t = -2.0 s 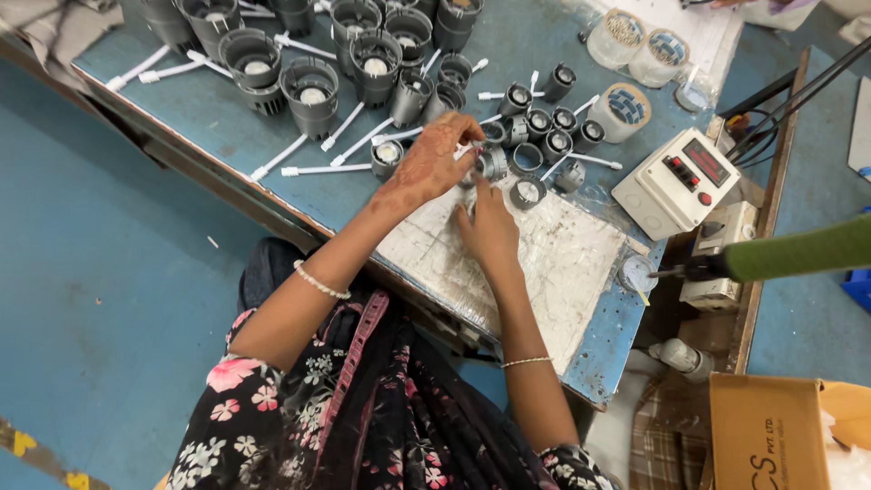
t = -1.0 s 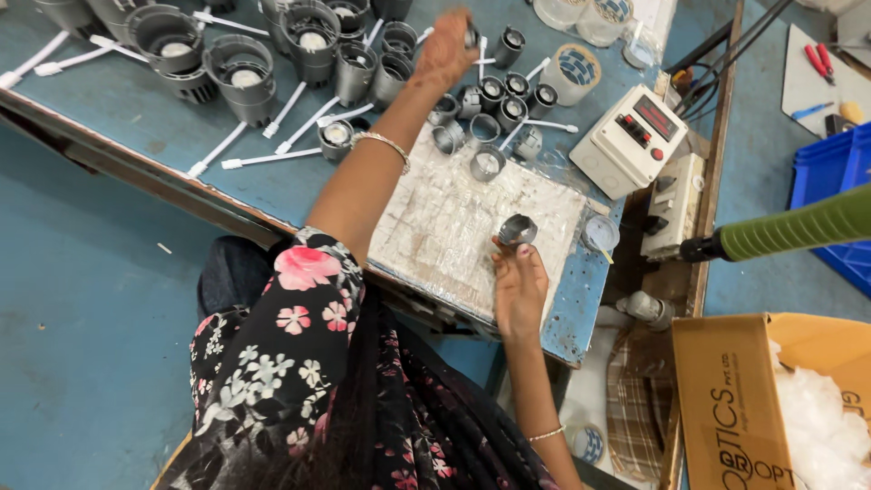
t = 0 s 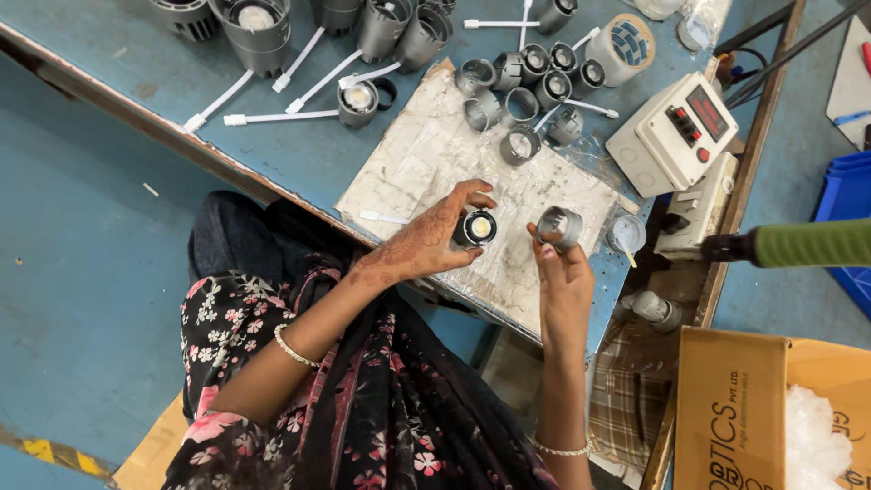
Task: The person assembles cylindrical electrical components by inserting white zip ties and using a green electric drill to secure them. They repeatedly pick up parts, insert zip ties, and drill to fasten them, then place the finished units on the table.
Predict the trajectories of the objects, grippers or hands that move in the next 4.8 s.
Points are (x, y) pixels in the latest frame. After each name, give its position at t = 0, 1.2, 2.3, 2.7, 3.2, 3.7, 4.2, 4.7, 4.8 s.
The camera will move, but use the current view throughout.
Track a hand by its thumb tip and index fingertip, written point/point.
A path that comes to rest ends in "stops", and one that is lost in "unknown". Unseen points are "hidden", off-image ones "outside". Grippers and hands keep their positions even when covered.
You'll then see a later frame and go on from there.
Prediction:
grey slotted plastic sleeve: (559, 227) (512, 238) (478, 239) (480, 239) (478, 241) (484, 232) (470, 237) stops
grey cylindrical housing with white lead: (475, 229) (461, 238) (449, 242) (450, 243) (448, 243) (448, 240) (452, 263) stops
left hand: (476, 254)/(487, 187) (474, 274)/(473, 208) (467, 263)/(474, 223) (468, 264)/(475, 222) (467, 264)/(473, 226) (471, 264)/(472, 214) (475, 289)/(477, 206) (468, 228)/(482, 212) (469, 225)/(482, 209)
right hand: (546, 246)/(544, 233) (496, 256)/(516, 211) (464, 267)/(483, 209) (462, 268)/(484, 209) (463, 269)/(483, 213) (458, 266)/(492, 197) (471, 261)/(487, 212) (450, 270)/(486, 251) (447, 270)/(482, 253)

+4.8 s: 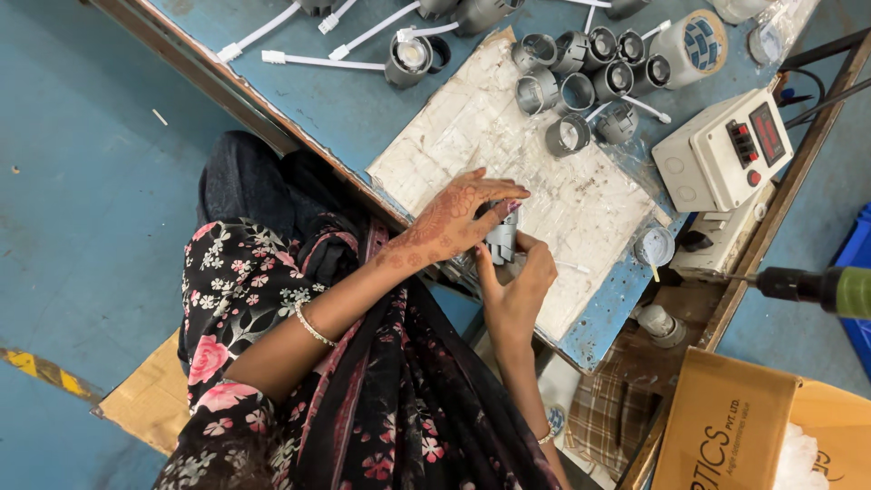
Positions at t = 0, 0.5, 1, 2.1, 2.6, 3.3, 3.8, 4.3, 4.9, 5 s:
green electric drill: (827, 287) (827, 287) (827, 287) (827, 287) (827, 287) (827, 287) (827, 287) (827, 287) (837, 293) (810, 303)
left hand: (513, 208)/(527, 194) (513, 211)/(527, 199) (514, 213)/(530, 198) (497, 257)/(515, 194) (498, 268)/(518, 196) (497, 269)/(517, 197) (493, 269)/(517, 196) (495, 269)/(517, 195) stops
right hand: (478, 250)/(516, 238) (483, 249)/(515, 241) (487, 249)/(517, 241) (482, 248)/(515, 236) (588, 214)/(587, 206) (524, 226)/(528, 216) (512, 233)/(515, 218) (617, 255)/(621, 239) outside outside

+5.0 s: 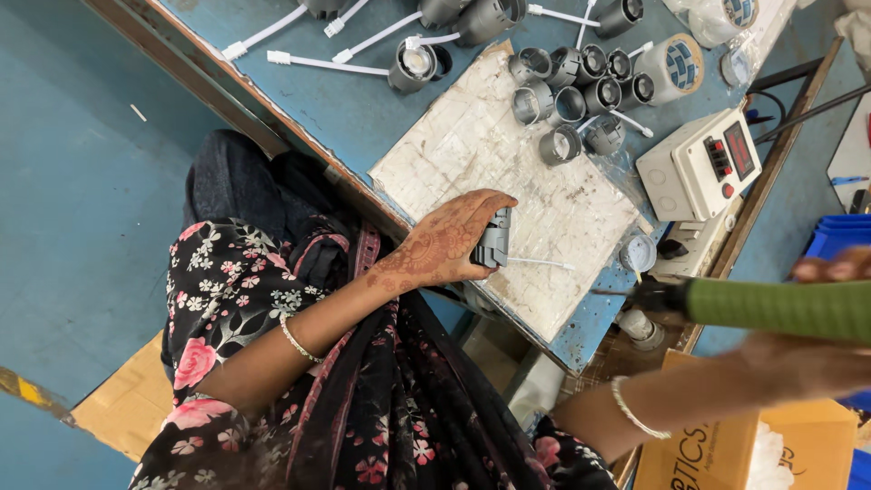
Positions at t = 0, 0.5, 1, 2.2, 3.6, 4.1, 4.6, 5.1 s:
grey slotted plastic sleeve: (497, 220) (496, 224) (495, 222) (497, 217) (528, 235) (500, 214) stops
grey cylindrical housing with white lead: (490, 252) (489, 252) (490, 250) (490, 247) (527, 275) (496, 243) stops
green electric drill: (776, 308) (719, 259) (704, 248) (731, 242) outside stops
left hand: (491, 271)/(511, 201) (488, 271)/(509, 201) (487, 271)/(510, 201) (491, 266)/(512, 197) (519, 312)/(552, 212) (502, 267)/(517, 192) stops
right hand: outside/(844, 296) (783, 338)/(727, 221) (749, 316)/(691, 213) (633, 177)/(683, 171) (548, 243)/(510, 237) (575, 239)/(581, 228) (578, 206)/(583, 203) (570, 204)/(572, 201)

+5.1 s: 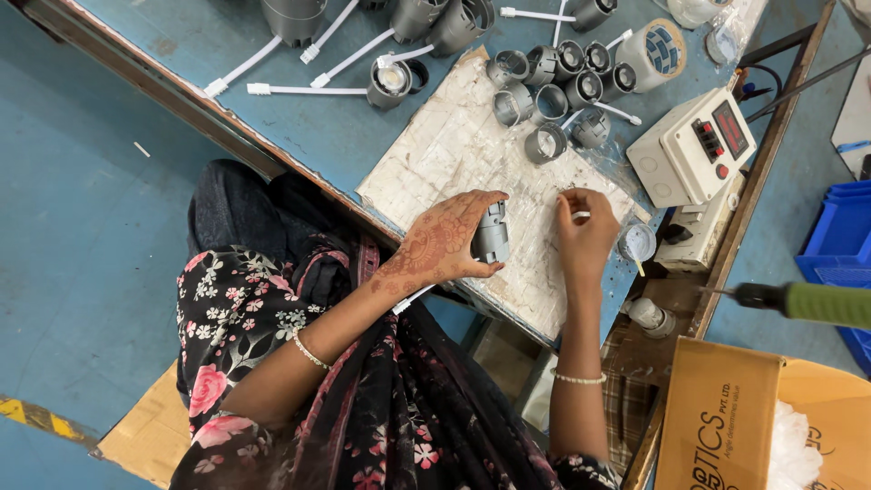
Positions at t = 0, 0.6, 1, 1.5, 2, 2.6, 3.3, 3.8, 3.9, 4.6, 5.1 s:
green electric drill: (817, 302) (817, 302) (817, 302) (817, 302) (817, 302) (713, 241) (682, 230) (679, 229) (667, 228) stops
right hand: (558, 198)/(560, 195) (501, 228)/(504, 218) (498, 227)/(503, 219) (542, 255)/(548, 243) (769, 286)/(765, 284) (860, 305)/(754, 186) (762, 297)/(666, 188) (737, 278)/(672, 186) (706, 247)/(675, 181) (653, 183)/(667, 189) (631, 182)/(701, 195)

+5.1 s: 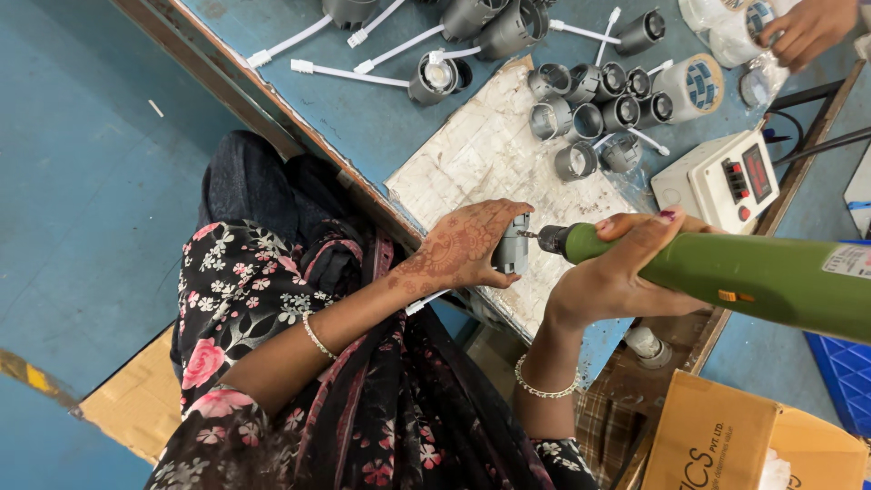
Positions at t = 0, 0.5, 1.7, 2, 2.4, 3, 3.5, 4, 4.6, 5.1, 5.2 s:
grey slotted plastic sleeve: (516, 227) (516, 224) (515, 217) (507, 220) (503, 221) (469, 149) (373, 79) (394, 48) stops
grey cylindrical housing with white lead: (510, 257) (512, 254) (510, 245) (505, 250) (498, 252) (480, 191) (376, 104) (389, 66) stops
green electric drill: (728, 269) (718, 262) (740, 267) (757, 269) (789, 325) (837, 359) stops
grey slotted plastic sleeve: (550, 118) (550, 118) (550, 118) (550, 118) (550, 118) (550, 118) (550, 118) (550, 118) (553, 131) (556, 141) (553, 139)
grey cylindrical housing with white lead: (608, 79) (608, 79) (608, 79) (608, 79) (608, 79) (608, 79) (608, 79) (608, 79) (608, 79) (631, 62) (653, 24)
left hand: (514, 278)/(528, 206) (514, 276)/(528, 205) (525, 282)/(525, 207) (514, 255)/(522, 218) (505, 256)/(517, 231) (490, 203)/(490, 186) (393, 133)/(395, 110) (434, 106)/(439, 75) (631, 115)/(655, 73) (659, 97)/(674, 60) (705, 63)/(708, 20)
right hand: (669, 219)/(733, 241) (655, 211)/(696, 220) (697, 241)/(758, 236) (813, 261)/(853, 259) (841, 375)/outside (562, 243)/(566, 237) (567, 243)/(569, 239) (565, 242)/(572, 233) (572, 156)/(598, 131) (581, 162)/(601, 141) (587, 156)/(605, 138)

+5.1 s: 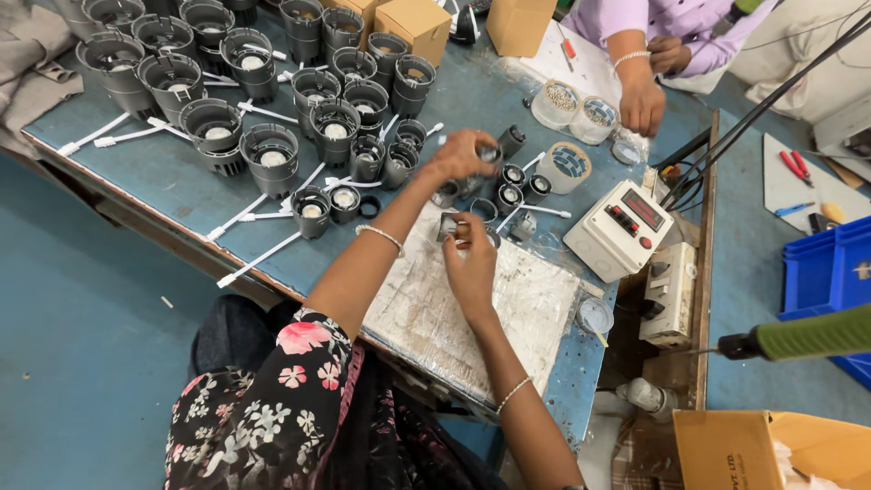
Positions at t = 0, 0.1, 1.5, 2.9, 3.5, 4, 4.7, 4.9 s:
grey slotted plastic sleeve: (453, 227) (452, 227) (479, 314) (451, 316) stops
grey cylindrical housing with white lead: (487, 154) (482, 128) (425, 322) (421, 323) (423, 324) (426, 320) stops
left hand: (498, 172)/(498, 145) (504, 142)/(496, 117) (409, 348)/(411, 299) (410, 340)/(404, 284) stops
right hand: (448, 237)/(455, 218) (452, 232)/(459, 214) (442, 326)/(455, 294) (408, 334)/(427, 292) (412, 334)/(425, 291) (406, 334)/(422, 290) (408, 336)/(410, 286) (405, 335)/(410, 288)

